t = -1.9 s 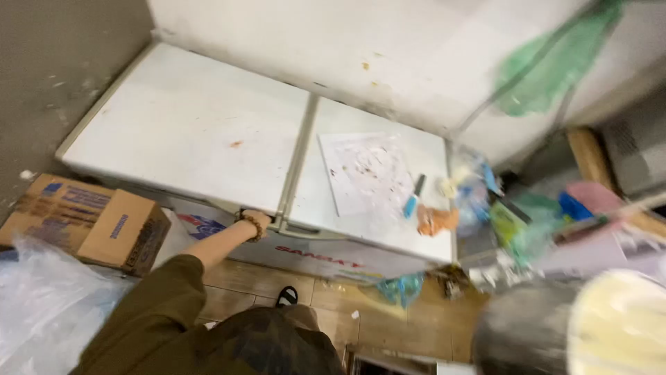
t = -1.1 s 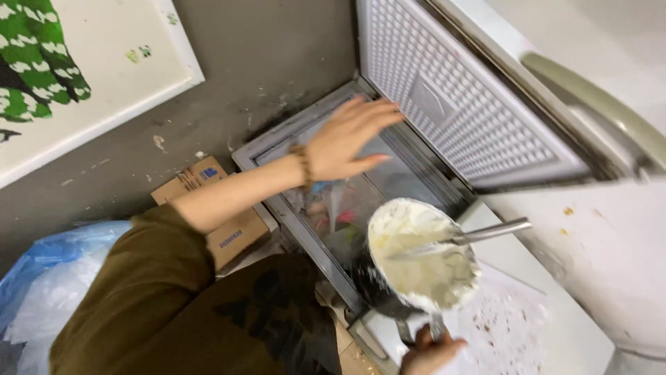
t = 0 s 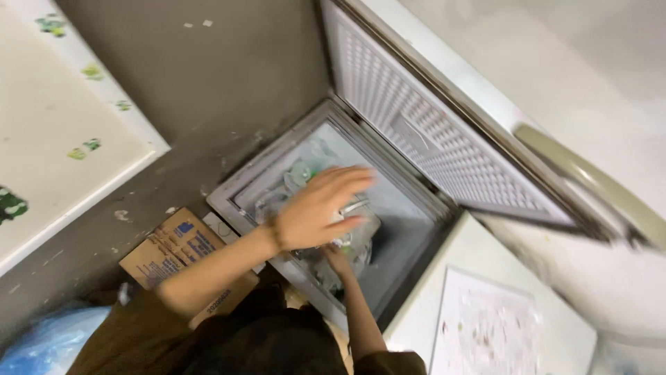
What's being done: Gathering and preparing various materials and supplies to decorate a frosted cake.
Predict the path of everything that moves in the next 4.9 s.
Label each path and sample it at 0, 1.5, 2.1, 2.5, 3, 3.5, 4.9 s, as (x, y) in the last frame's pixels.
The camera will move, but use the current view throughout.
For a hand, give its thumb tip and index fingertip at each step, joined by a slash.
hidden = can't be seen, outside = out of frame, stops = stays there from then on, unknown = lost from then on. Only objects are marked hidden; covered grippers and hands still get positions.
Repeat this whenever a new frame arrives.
left hand: (365, 225)/(374, 182) outside outside outside outside outside unknown
right hand: (323, 248)/(321, 246) outside outside outside outside outside unknown

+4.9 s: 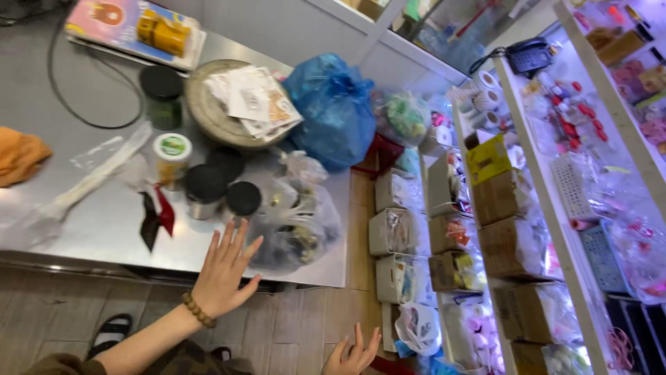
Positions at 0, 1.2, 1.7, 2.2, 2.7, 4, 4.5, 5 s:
paper receipt pad with pink print: hidden (487, 152) (487, 152) (496, 135) (492, 119) (500, 79) (495, 79) (587, 36)
dark gold-patterned ribbon roll: hidden hidden (473, 146) (473, 146) (485, 132) (480, 140) (452, 146) (460, 136)
left hand: (258, 273)/(258, 234) (478, 201)/(476, 179) (424, 125)/(423, 109) (424, 96)/(428, 85) (436, 90)/(444, 81) (438, 99)/(439, 95) (466, 106)/(463, 107) (543, 109)/(534, 119)
right hand: (348, 336)/(357, 324) (483, 198)/(484, 189) (483, 129)/(496, 126) (471, 123)/(494, 120) (467, 113)/(485, 112) (473, 115)/(484, 120) (446, 125)/(454, 130) (460, 122)/(467, 123)

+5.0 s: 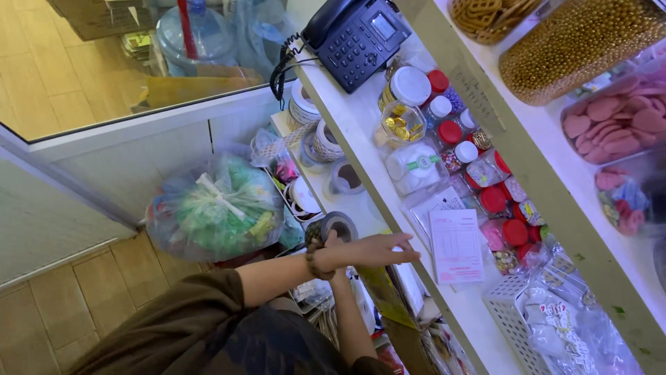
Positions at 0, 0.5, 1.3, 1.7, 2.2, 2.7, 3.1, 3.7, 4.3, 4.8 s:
dark gold-patterned ribbon roll: (331, 232) (292, 308) (282, 277) (283, 296) (271, 242) (268, 279) (265, 312) (258, 315) (261, 319) (281, 283)
large clear acetate roll: hidden hidden hidden hidden hidden hidden hidden (338, 244) (341, 253) (254, 266)
thin clear tape roll: hidden hidden (335, 216) (323, 188) (307, 202) stops
left hand: (412, 253)/(407, 251) (345, 223)/(344, 214) (336, 221)/(337, 217) (321, 203)/(326, 183) (342, 253)/(343, 247) (354, 246)/(353, 249) (335, 258)/(344, 246) (329, 257)/(339, 252) (340, 260)/(340, 242) (246, 272)/(256, 255)
right hand: (314, 247)/(326, 237) (294, 308)/(299, 304) (269, 278)/(283, 270) (277, 296)/(290, 287) (265, 254)/(280, 239) (246, 332)/(256, 315) (257, 322)/(269, 311) (257, 323)/(265, 320) (261, 326)/(269, 321) (265, 294)/(280, 284)

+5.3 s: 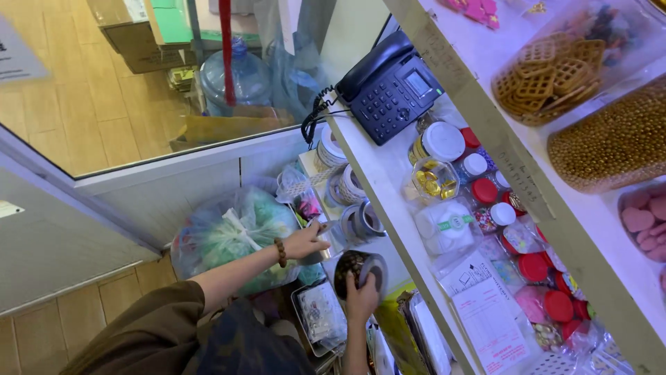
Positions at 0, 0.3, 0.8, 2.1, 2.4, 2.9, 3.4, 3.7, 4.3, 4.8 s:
dark gold-patterned ribbon roll: (359, 274) (378, 267) hidden (379, 249) (379, 249) hidden hidden hidden hidden hidden
large clear acetate roll: (317, 243) (317, 239) (320, 226) (320, 236) (279, 252) outside outside hidden hidden hidden
thin clear tape roll: (369, 220) (369, 220) (355, 204) hidden hidden hidden hidden hidden hidden hidden
left hand: (328, 243)/(321, 226) (330, 239)/(323, 224) (332, 224)/(325, 211) (327, 234)/(320, 223) (280, 249)/(273, 237) outside outside unknown
right hand: (347, 270)/(361, 271) (361, 251)/(379, 255) (358, 215)/(378, 220) (367, 241)/(392, 248) (301, 246)/(311, 231) (94, 334)/(77, 333) outside unknown

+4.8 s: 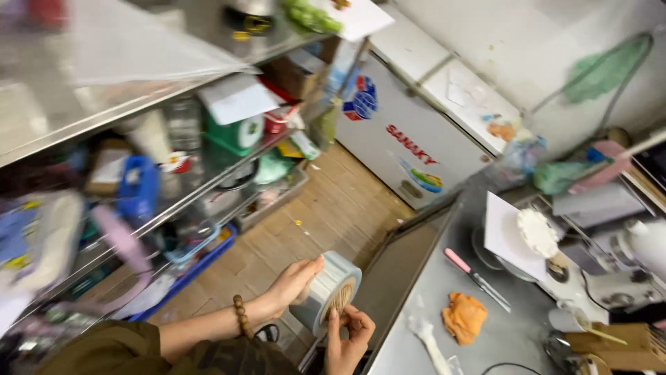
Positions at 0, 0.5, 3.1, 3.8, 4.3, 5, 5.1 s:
large clear acetate roll: (326, 293) (371, 213) (542, 164) (550, 152) (545, 154) (508, 149) (501, 151)
ball of brown twine: (339, 299) (377, 226) hidden hidden hidden hidden hidden
left hand: (317, 258)/(320, 275) (363, 186)/(371, 197) (525, 168)/(529, 164) (524, 164)/(535, 150) (527, 163)/(533, 154) (499, 155)/(503, 148) (495, 150)/(498, 146)
right hand: (332, 313)/(349, 311) (387, 227)/(391, 228) (523, 201)/(550, 220) (546, 154)/(572, 172) (563, 152)/(581, 164) (514, 161)/(520, 158) (510, 169)/(516, 166)

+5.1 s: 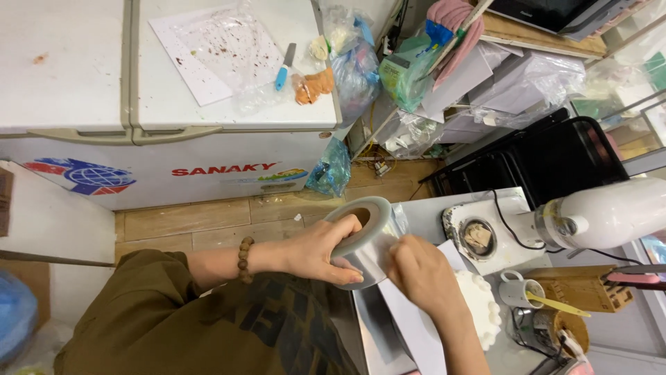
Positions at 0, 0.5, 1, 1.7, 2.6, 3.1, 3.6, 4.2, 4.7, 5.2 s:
large clear acetate roll: (362, 242) (290, 229) (308, 277) (351, 317) (293, 237) (283, 250) (348, 228) (349, 219) stops
left hand: (357, 281)/(353, 241) (270, 258)/(275, 228) (300, 295)/(304, 270) (356, 308)/(350, 303) (330, 209)/(310, 234) (281, 259)/(293, 249) (332, 237)/(349, 239) outside outside outside
right hand: (394, 259)/(400, 255) (358, 253)/(359, 254) outside (353, 333)/(377, 310) unknown

